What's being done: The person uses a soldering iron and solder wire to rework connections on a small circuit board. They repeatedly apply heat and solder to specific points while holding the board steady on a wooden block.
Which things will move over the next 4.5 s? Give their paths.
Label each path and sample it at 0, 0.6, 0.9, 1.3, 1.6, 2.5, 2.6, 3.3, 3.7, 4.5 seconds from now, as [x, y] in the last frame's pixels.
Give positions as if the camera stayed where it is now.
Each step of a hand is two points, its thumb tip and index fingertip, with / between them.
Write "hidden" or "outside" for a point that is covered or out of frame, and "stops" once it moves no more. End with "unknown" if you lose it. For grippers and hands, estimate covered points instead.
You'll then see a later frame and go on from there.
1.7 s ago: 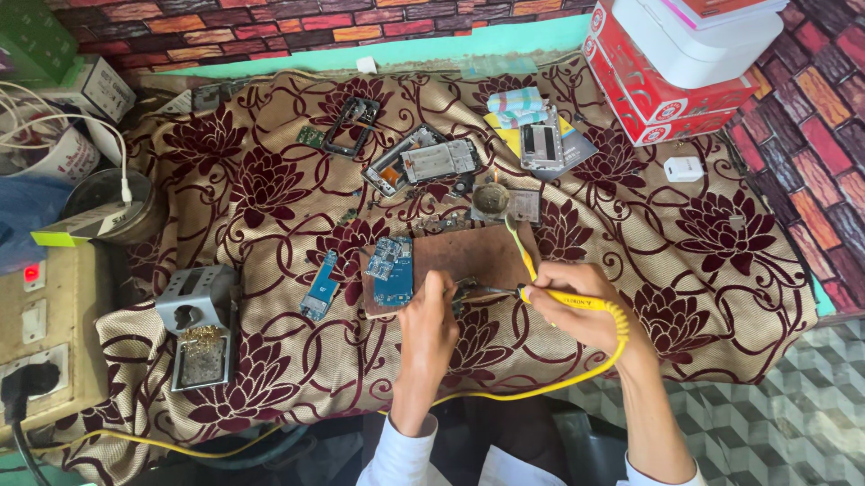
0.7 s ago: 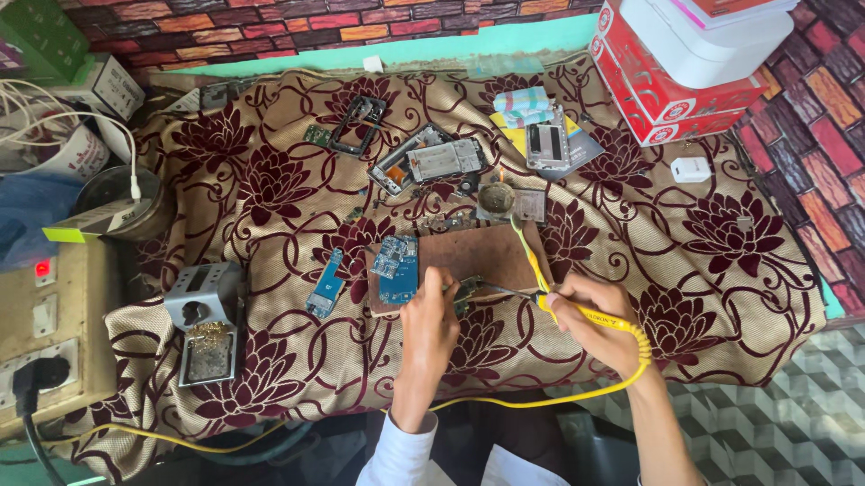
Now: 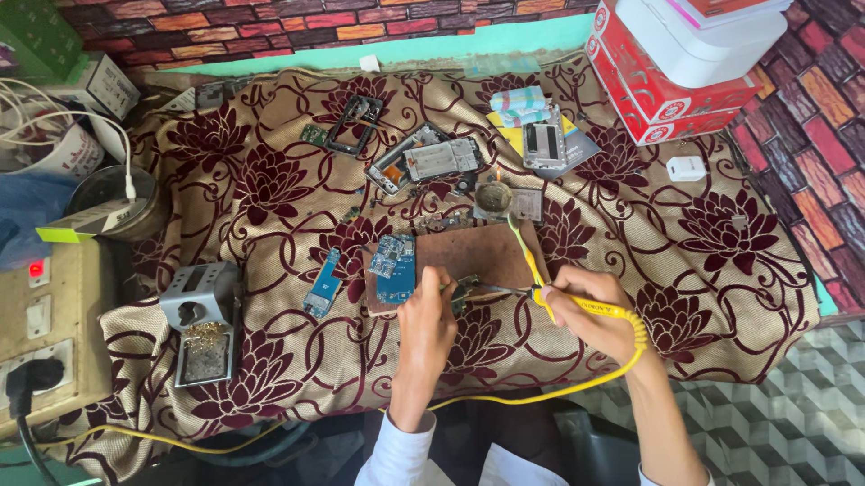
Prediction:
yellow soldering iron: [551, 298] [555, 297] [564, 232] [546, 212] [546, 207] [558, 213] [557, 234] [552, 301] stops
right hand: [547, 295]/[559, 312] [550, 292]/[560, 308] [559, 227]/[563, 238] [540, 203]/[549, 212] [542, 198]/[551, 208] [552, 205]/[557, 218] [555, 227]/[560, 242] [549, 296]/[560, 313] [559, 293]/[565, 308] [551, 300]/[561, 316]

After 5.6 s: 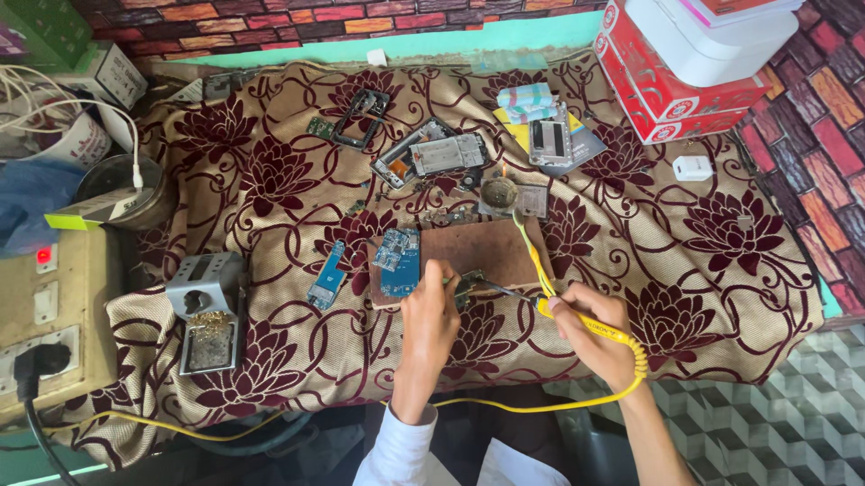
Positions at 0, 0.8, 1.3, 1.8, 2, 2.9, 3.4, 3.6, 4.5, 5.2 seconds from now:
yellow soldering iron: [557, 312] [558, 313] [548, 309] [538, 296] [536, 297] [541, 297] [542, 295] [541, 294] [541, 305] [538, 286]
right hand: [554, 304]/[559, 320] [554, 306]/[561, 323] [542, 302]/[550, 314] [522, 293]/[539, 301] [520, 295]/[541, 301] [525, 300]/[542, 305] [529, 294]/[546, 302] [527, 293]/[544, 302] [528, 304]/[539, 309] [524, 289]/[543, 294]

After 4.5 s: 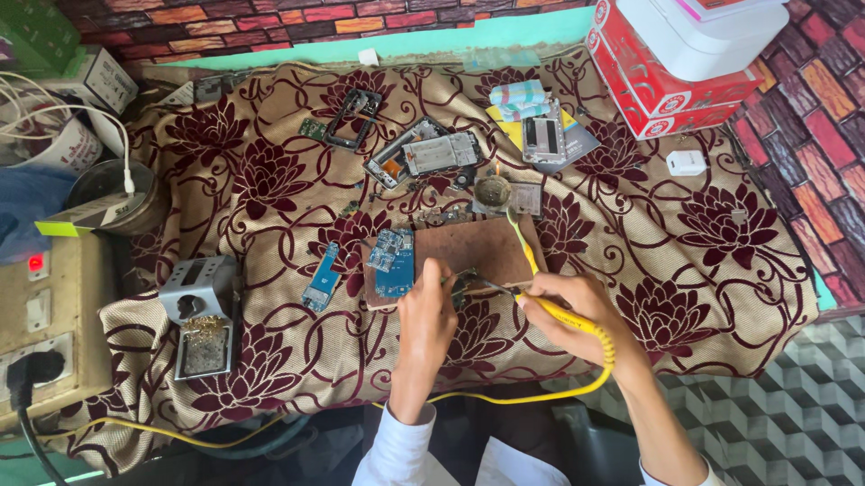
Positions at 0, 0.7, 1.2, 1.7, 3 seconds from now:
yellow soldering iron: [537, 304] [533, 285] [526, 276] [525, 285] [546, 295]
right hand: [523, 303]/[534, 308] [520, 288]/[538, 293] [510, 277]/[532, 281] [509, 291]/[529, 288] [536, 295]/[548, 303]

